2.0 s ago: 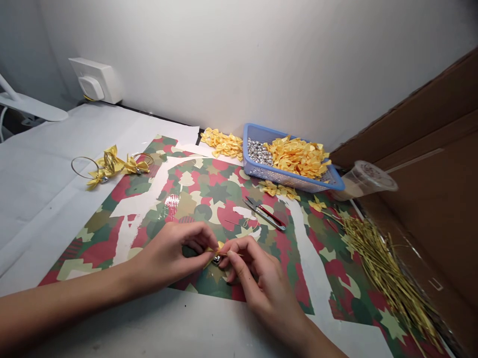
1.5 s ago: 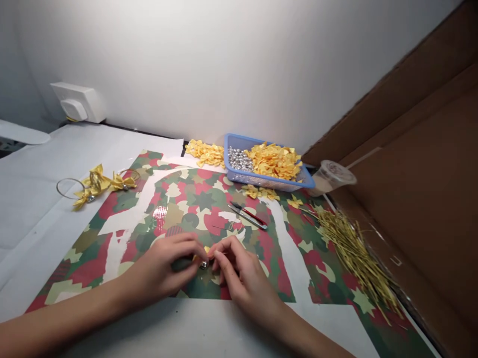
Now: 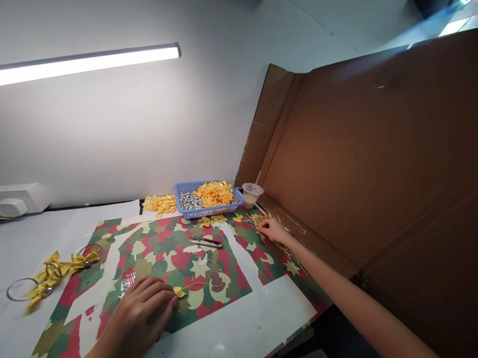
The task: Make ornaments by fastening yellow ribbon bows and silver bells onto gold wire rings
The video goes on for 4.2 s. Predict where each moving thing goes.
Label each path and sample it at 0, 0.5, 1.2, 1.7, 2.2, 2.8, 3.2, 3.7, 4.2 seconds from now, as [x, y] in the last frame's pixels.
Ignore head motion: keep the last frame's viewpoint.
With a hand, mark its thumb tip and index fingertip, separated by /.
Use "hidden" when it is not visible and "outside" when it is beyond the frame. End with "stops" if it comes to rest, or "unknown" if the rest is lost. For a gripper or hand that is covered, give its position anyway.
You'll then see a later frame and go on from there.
yellow ribbon bow with silver bell: [179, 293] [176, 297] [179, 308] stops
gold wire tie: hidden [261, 220] [189, 269] [190, 262] [162, 264] [181, 257] [192, 252] [186, 262] [193, 260]
left hand: [171, 296]/[177, 303] [165, 294]/[169, 302] [181, 271]/[188, 261] [185, 268]/[189, 264] [191, 281]/[196, 252] [203, 290]/[209, 260] [198, 274]/[202, 261] [192, 261]/[178, 256] [193, 262]/[188, 257]
right hand: [255, 227]/[255, 223] [254, 222]/[254, 219] [201, 276]/[199, 270] [201, 260]/[199, 258] [199, 269]/[184, 277] [197, 287]/[181, 298] [205, 262]/[186, 260] [205, 261]/[192, 265] [199, 259]/[199, 255]

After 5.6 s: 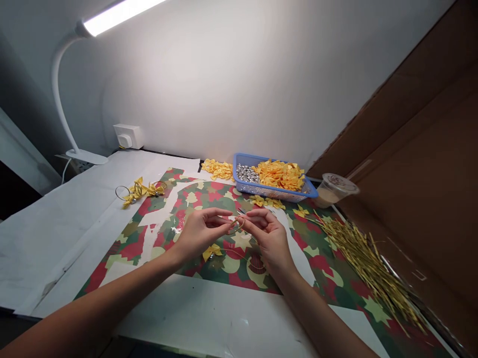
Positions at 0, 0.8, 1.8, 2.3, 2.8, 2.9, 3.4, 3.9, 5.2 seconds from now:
gold wire tie: [236, 223] [237, 224] [237, 226] [237, 227] [236, 227] [236, 227] [237, 229] [238, 230] [221, 254]
left hand: [238, 225]/[236, 217] [238, 227]/[238, 221] [237, 224]/[235, 229] [236, 226]/[236, 230] [237, 224]/[234, 231] [237, 225]/[234, 231] [238, 229]/[235, 235] [239, 231]/[236, 236] [211, 253]/[209, 256]
right hand: [240, 218]/[249, 216] [240, 219]/[250, 217] [239, 220]/[250, 218] [239, 221]/[249, 219] [238, 222]/[245, 214] [237, 223]/[244, 214] [239, 225]/[244, 216] [239, 227]/[243, 221] [217, 243]/[225, 245]

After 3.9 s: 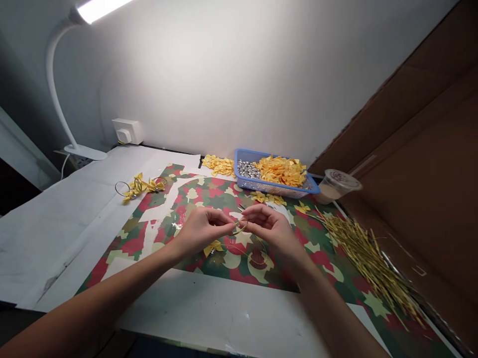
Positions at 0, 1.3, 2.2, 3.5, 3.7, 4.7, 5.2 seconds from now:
yellow ribbon bow with silver bell: [213, 248] [213, 246] [213, 237] [214, 239] [213, 238] [212, 230] [211, 227]
gold wire tie: [239, 226] [221, 249] [219, 245] [217, 243] [216, 238] [207, 227] [204, 223]
left hand: [239, 227]/[237, 232] [211, 248]/[210, 252] [216, 244]/[210, 244] [216, 245]/[209, 241] [215, 240]/[207, 235] [213, 229]/[215, 225] [212, 226]/[215, 220]
right hand: [240, 223]/[243, 217] [218, 239]/[226, 241] [219, 236]/[230, 241] [217, 237]/[231, 243] [227, 228]/[235, 232] [239, 221]/[241, 227] [250, 231]/[253, 238]

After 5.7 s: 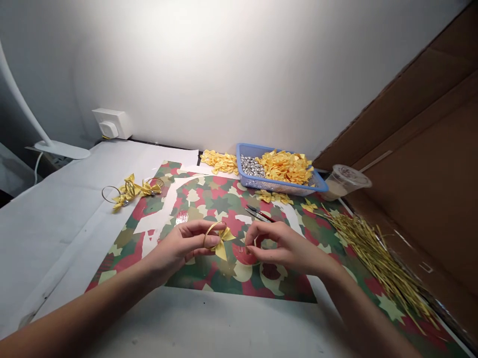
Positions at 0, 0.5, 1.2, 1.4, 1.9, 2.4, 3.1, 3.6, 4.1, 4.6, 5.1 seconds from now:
yellow ribbon bow with silver bell: [223, 242] [228, 247] [229, 251] [230, 251] [229, 252] [230, 252] [230, 256] stops
gold wire tie: [214, 236] [219, 243] [219, 245] [219, 245] [220, 246] [222, 246] [223, 249] stops
sewing needle with thread: [246, 248] [240, 245] [239, 247] [239, 247] [241, 251] [241, 252] [241, 253] stops
left hand: [224, 238]/[225, 228] [228, 245]/[228, 235] [229, 246]/[228, 239] [230, 246]/[228, 239] [230, 247]/[229, 241] [231, 248]/[233, 241] [230, 254]/[232, 244] [231, 256]/[232, 248] [230, 254]/[231, 246] [231, 257]/[233, 251] [230, 258]/[233, 252]
right hand: [250, 248]/[253, 253] [249, 248]/[247, 253] [249, 252]/[243, 259] [250, 252]/[245, 260] [249, 253]/[246, 263] [250, 254]/[248, 264] [250, 256]/[248, 268] [250, 257]/[248, 269] [250, 258]/[247, 269] [248, 259]/[245, 270] [246, 258]/[244, 271]

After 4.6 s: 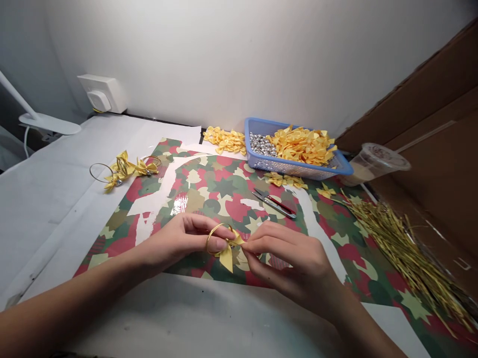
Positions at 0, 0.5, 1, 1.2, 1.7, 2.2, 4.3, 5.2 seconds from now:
yellow ribbon bow with silver bell: [229, 249] [229, 248] [227, 248] [227, 249] [228, 259] [228, 254] [222, 236] [219, 233]
gold wire tie: [219, 240] [219, 240] [221, 239] [224, 239] [223, 249] [225, 247] [227, 244] [225, 250]
sewing needle with thread: [241, 245] [239, 245] [234, 241] [237, 235] [230, 249] [246, 238] hidden hidden
left hand: [230, 247]/[233, 239] [228, 247]/[233, 240] [229, 246]/[233, 240] [231, 244]/[232, 239] [234, 253]/[235, 253] [234, 251]/[237, 251] [219, 241]/[214, 232] [215, 237]/[219, 240]
right hand: [251, 249]/[247, 261] [248, 248]/[245, 263] [245, 245]/[239, 256] [245, 241]/[240, 239] [238, 246]/[232, 255] [255, 234]/[254, 243] unknown

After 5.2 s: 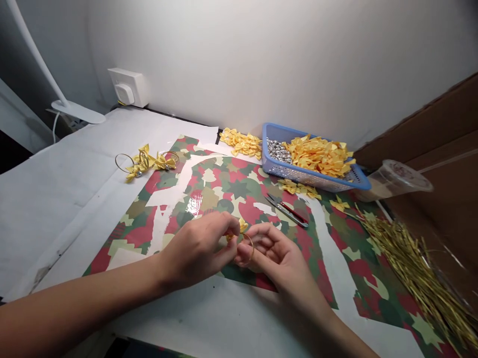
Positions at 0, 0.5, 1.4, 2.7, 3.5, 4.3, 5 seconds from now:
yellow ribbon bow with silver bell: [238, 230] [245, 230] [248, 228] [249, 233] [251, 263] [249, 272] [250, 268]
gold wire tie: [243, 247] [250, 248] [252, 244] [250, 240] [253, 254] [255, 262] [254, 261]
left hand: [233, 234]/[238, 236] [238, 235]/[251, 234] [241, 235]/[248, 235] [244, 238]/[251, 235] [252, 256]/[259, 251] [255, 261]/[262, 265] [251, 260]/[257, 260]
right hand: [243, 244]/[250, 241] [248, 239]/[247, 245] [249, 231]/[250, 238] [252, 236]/[252, 239] [260, 254]/[255, 253] [260, 268]/[256, 271] [271, 264]/[266, 255]

